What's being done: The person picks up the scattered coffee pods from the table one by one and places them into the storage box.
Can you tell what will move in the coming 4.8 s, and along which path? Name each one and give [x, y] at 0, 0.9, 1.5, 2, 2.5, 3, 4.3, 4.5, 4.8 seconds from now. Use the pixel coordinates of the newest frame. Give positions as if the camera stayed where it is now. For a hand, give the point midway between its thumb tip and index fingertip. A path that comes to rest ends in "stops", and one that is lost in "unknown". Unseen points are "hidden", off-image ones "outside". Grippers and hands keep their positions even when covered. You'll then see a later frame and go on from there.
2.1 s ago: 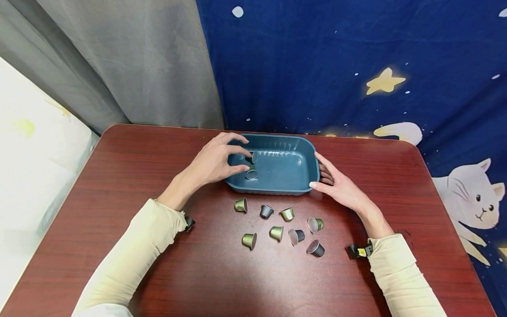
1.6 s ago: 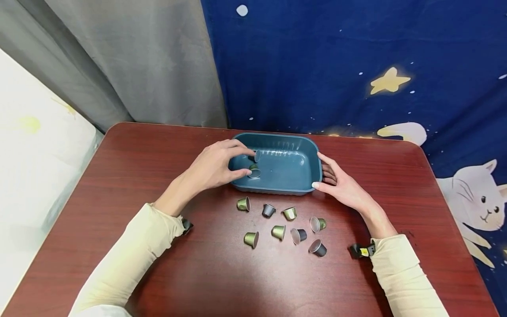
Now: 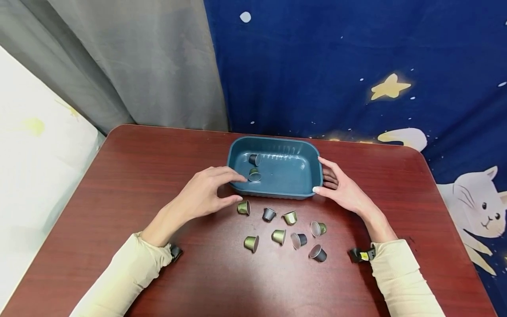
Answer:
olive green coffee pod: [243, 208] [243, 208] [243, 208] [244, 209] [245, 217] [245, 220] [242, 233] stops
left hand: [239, 191] [238, 204] [237, 210] [239, 210] [240, 216] [240, 221] [236, 237] stops

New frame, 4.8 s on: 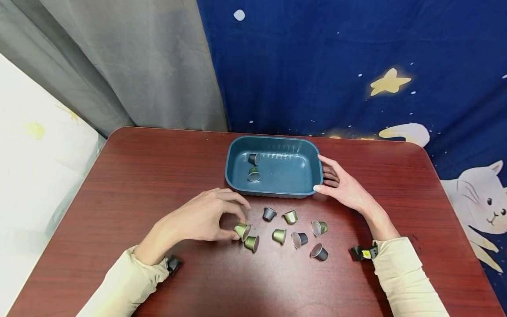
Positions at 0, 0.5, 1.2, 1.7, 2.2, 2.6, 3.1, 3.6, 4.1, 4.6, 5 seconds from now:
olive green coffee pod: [242, 232] [239, 217] [243, 193] [247, 182] [250, 172] [252, 174] [255, 178] [258, 181] [257, 181] [257, 181] [255, 185]
left hand: [237, 235] [233, 220] [236, 195] [241, 184] [244, 174] [245, 176] [250, 179] stops

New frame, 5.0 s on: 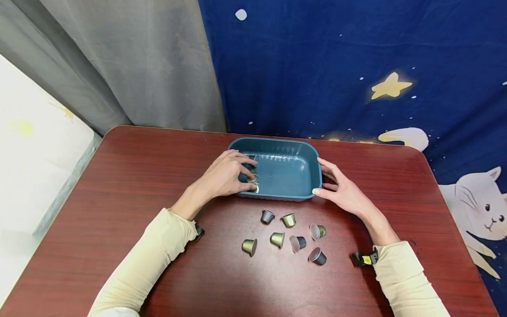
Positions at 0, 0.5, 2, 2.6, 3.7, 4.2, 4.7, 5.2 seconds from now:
left hand: [250, 185] [251, 182] [246, 191] [246, 207] [246, 230] [249, 239] [248, 246] [245, 252]

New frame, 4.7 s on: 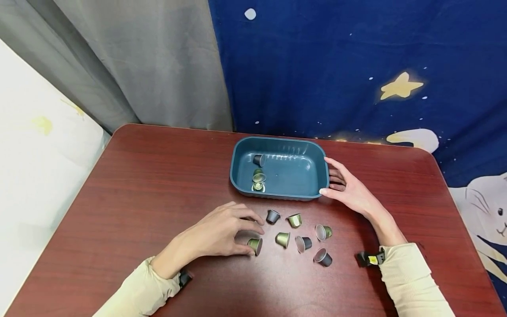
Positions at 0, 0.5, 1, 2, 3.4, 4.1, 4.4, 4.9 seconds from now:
olive green coffee pod: [255, 247] [255, 247] [254, 248] [257, 248] [258, 228] [262, 210] [264, 198] [263, 186]
left hand: [254, 246] [251, 251] [252, 253] [254, 252] [256, 230] [258, 211] [259, 199] [261, 186]

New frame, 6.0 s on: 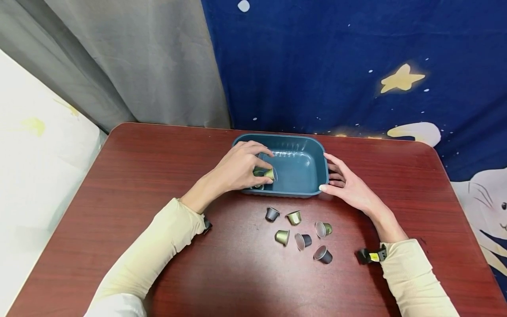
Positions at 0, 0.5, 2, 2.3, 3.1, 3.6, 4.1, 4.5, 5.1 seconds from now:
left hand: [268, 177] [268, 180] [268, 183] [268, 183] [264, 178] [265, 183] [266, 195] [267, 203] [269, 214]

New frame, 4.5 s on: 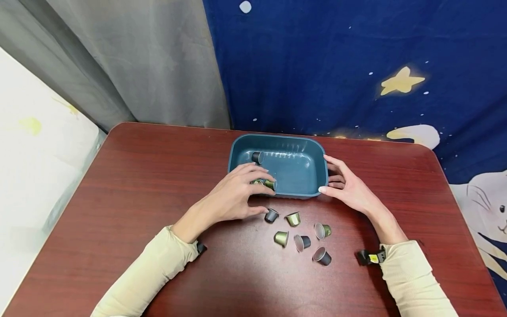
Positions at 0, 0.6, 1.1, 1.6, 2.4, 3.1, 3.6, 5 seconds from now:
dark gray coffee pod: [271, 216] [271, 216] [272, 216] [272, 216] [272, 215] [273, 215] [273, 211] [271, 173]
left hand: [266, 204] [269, 215] [270, 219] [269, 219] [269, 217] [270, 216] [269, 212] [268, 176]

